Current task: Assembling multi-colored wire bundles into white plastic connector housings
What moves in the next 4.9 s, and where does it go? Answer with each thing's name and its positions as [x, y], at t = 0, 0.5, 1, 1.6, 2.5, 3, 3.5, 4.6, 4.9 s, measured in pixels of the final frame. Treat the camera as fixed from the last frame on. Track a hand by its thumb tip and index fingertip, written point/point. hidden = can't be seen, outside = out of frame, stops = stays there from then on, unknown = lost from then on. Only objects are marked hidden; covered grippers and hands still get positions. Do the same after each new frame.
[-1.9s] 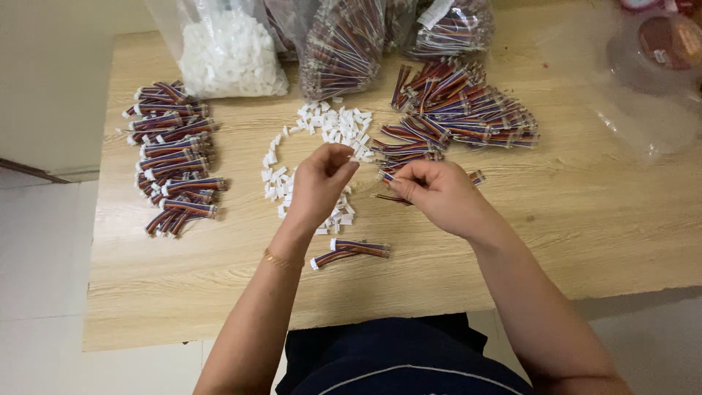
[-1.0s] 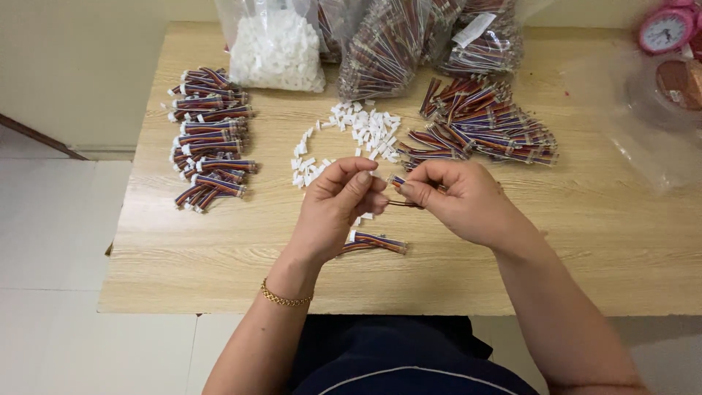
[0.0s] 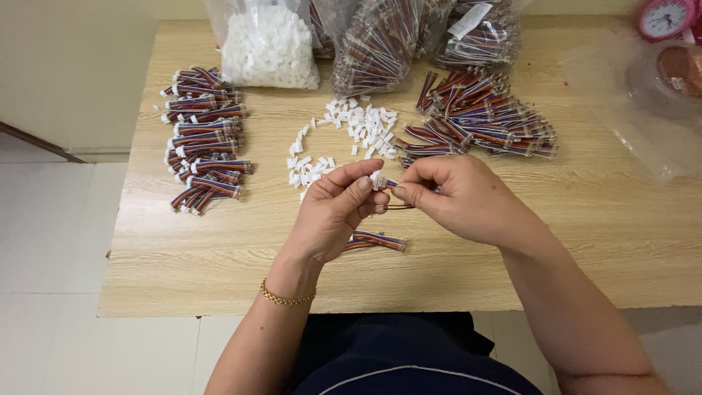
right hand: [401, 189]/[400, 199] [402, 189]/[401, 198] [403, 186]/[403, 191] [404, 185]/[402, 188] [401, 185]/[401, 191] [405, 180]/[404, 186] [406, 180]/[399, 183] [407, 183]/[405, 185] [404, 183]/[404, 185]

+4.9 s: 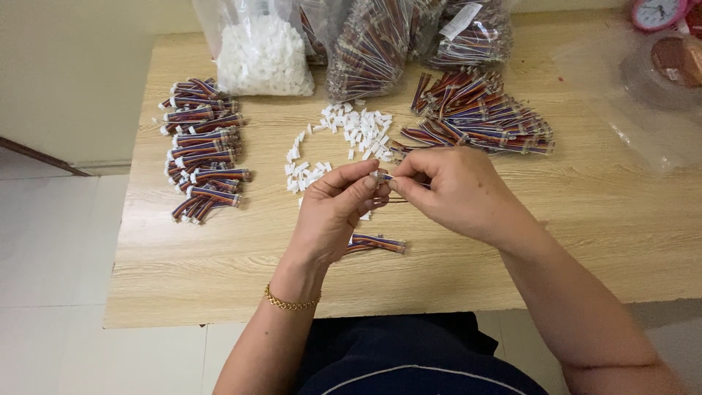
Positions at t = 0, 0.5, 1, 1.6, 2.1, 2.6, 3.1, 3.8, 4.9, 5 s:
multi-colored wire bundle: [393, 180] [392, 180] [393, 182] [394, 183] [392, 185] [387, 181] [390, 176] [388, 173] [388, 156] [386, 153]
left hand: [373, 181]/[374, 165] [376, 181]/[376, 165] [378, 185]/[379, 171] [379, 181]/[381, 171] [378, 182]/[378, 173] [372, 179]/[375, 168] [378, 174]/[379, 165] [377, 175]/[379, 170] [361, 160]/[364, 163] [367, 161]/[368, 163]
right hand: [397, 184]/[397, 187] [400, 180]/[399, 184] [398, 181]/[406, 186] [399, 181]/[409, 187] [397, 181]/[405, 187] [394, 178]/[397, 185] [393, 172]/[399, 177] [389, 170]/[398, 185] [405, 155]/[406, 139] [397, 151]/[395, 141]

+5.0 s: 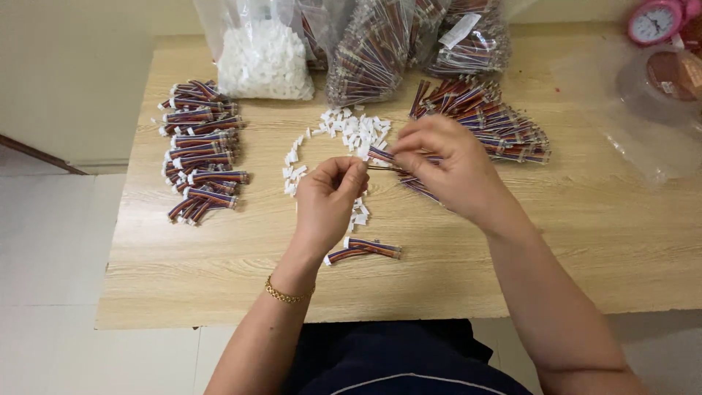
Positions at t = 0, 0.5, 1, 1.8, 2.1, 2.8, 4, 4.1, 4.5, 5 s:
multi-colored wire bundle: [384, 160] [393, 161] [385, 171] [386, 172] stops
right hand: [395, 159]/[393, 149] [387, 173]/[389, 178] [390, 185]/[395, 189] [387, 178]/[394, 186] [389, 180]/[395, 187] [392, 183]/[400, 188] stops

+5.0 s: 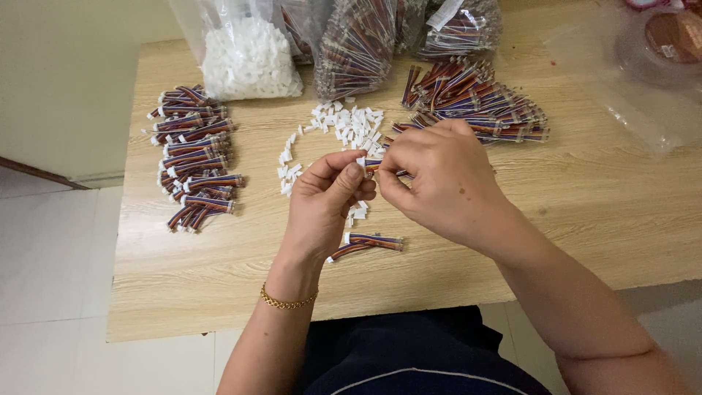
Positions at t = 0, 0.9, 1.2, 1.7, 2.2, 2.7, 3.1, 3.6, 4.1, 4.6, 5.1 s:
white plastic connector housing: [361, 163] [358, 161] [358, 160] [362, 164] [351, 180] [341, 241] [347, 241] hidden hidden hidden hidden
multi-colored wire bundle: [375, 167] [371, 162] [370, 162] [374, 165] [369, 183] [369, 245] [374, 251] stops
multi-colored wire bundle: hidden [489, 202] [489, 202] [489, 202] [489, 202] [473, 195] [501, 172] [452, 169] [402, 160] stops
left hand: [356, 168]/[361, 154] [359, 166]/[359, 154] [356, 164]/[358, 153] [359, 167]/[361, 156] [348, 185]/[347, 179] [340, 243]/[339, 236] [344, 234]/[343, 220] [437, 174]/[436, 159] [398, 175]/[408, 178] [395, 176]/[402, 176] [393, 173]/[400, 172]
right hand: [383, 174]/[393, 183] [377, 166]/[383, 175] [376, 166]/[380, 171] [374, 170]/[380, 177] [391, 176]/[393, 173] [489, 208]/[499, 196] [513, 181]/[511, 168] [456, 159]/[446, 150] [429, 147]/[424, 117] [408, 148]/[404, 135] [411, 146]/[403, 137]

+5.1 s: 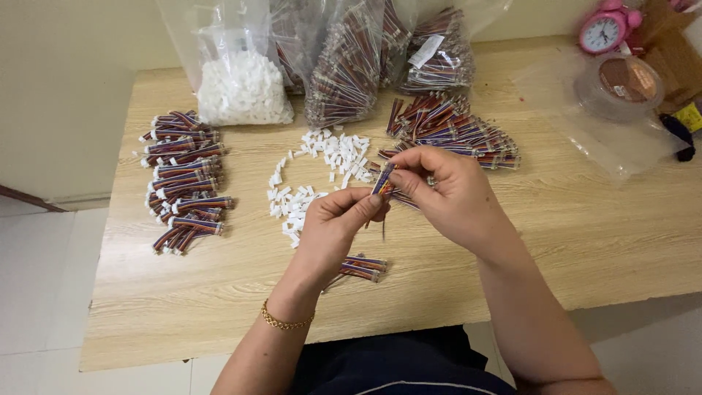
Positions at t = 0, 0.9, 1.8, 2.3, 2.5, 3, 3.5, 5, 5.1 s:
multi-colored wire bundle: [383, 185] [395, 191] [369, 216] [367, 217] [371, 220] [363, 257] [386, 227] [366, 262] [368, 268]
left hand: [378, 195]/[385, 195] [367, 206]/[373, 209] [364, 215]/[362, 212] [360, 214]/[361, 214] [364, 218]/[363, 219] [356, 265]/[355, 264] [352, 214]/[355, 203] [325, 233]/[332, 222] [332, 241]/[333, 225]
right hand: [394, 171]/[388, 163] [416, 164]/[415, 151] [375, 210]/[383, 206] [374, 214]/[375, 219] [375, 220]/[375, 223] [368, 261]/[368, 264] [386, 232]/[385, 234] [361, 244]/[363, 248] [361, 248]/[363, 252]

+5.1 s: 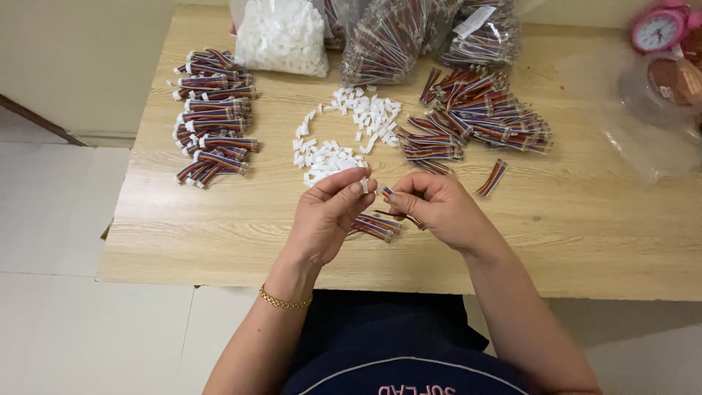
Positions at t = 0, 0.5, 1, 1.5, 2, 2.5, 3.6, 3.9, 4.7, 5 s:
multi-colored wire bundle: [399, 204] [402, 204] [406, 202] [406, 198] [407, 198] [406, 193] [395, 183] [396, 184] [411, 183] [410, 182]
white plastic connector housing: [365, 185] [376, 193] [384, 193] [388, 189] [389, 191] [384, 189] [375, 182] [377, 184] [389, 183] [389, 181]
left hand: [360, 185]/[362, 171] [370, 192]/[372, 181] [378, 190]/[384, 178] [380, 188]/[386, 177] [380, 190]/[385, 180] [379, 188]/[386, 177] [372, 181]/[377, 170] [373, 183]/[376, 171] [385, 182]/[389, 173] [387, 181]/[389, 172]
right hand: [388, 195]/[389, 201] [400, 201]/[401, 204] [406, 202]/[406, 208] [407, 200]/[409, 206] [411, 199]/[410, 204] [410, 195]/[412, 201] [398, 183]/[402, 188] [397, 187]/[399, 190] [410, 185]/[411, 189] [409, 183]/[409, 186]

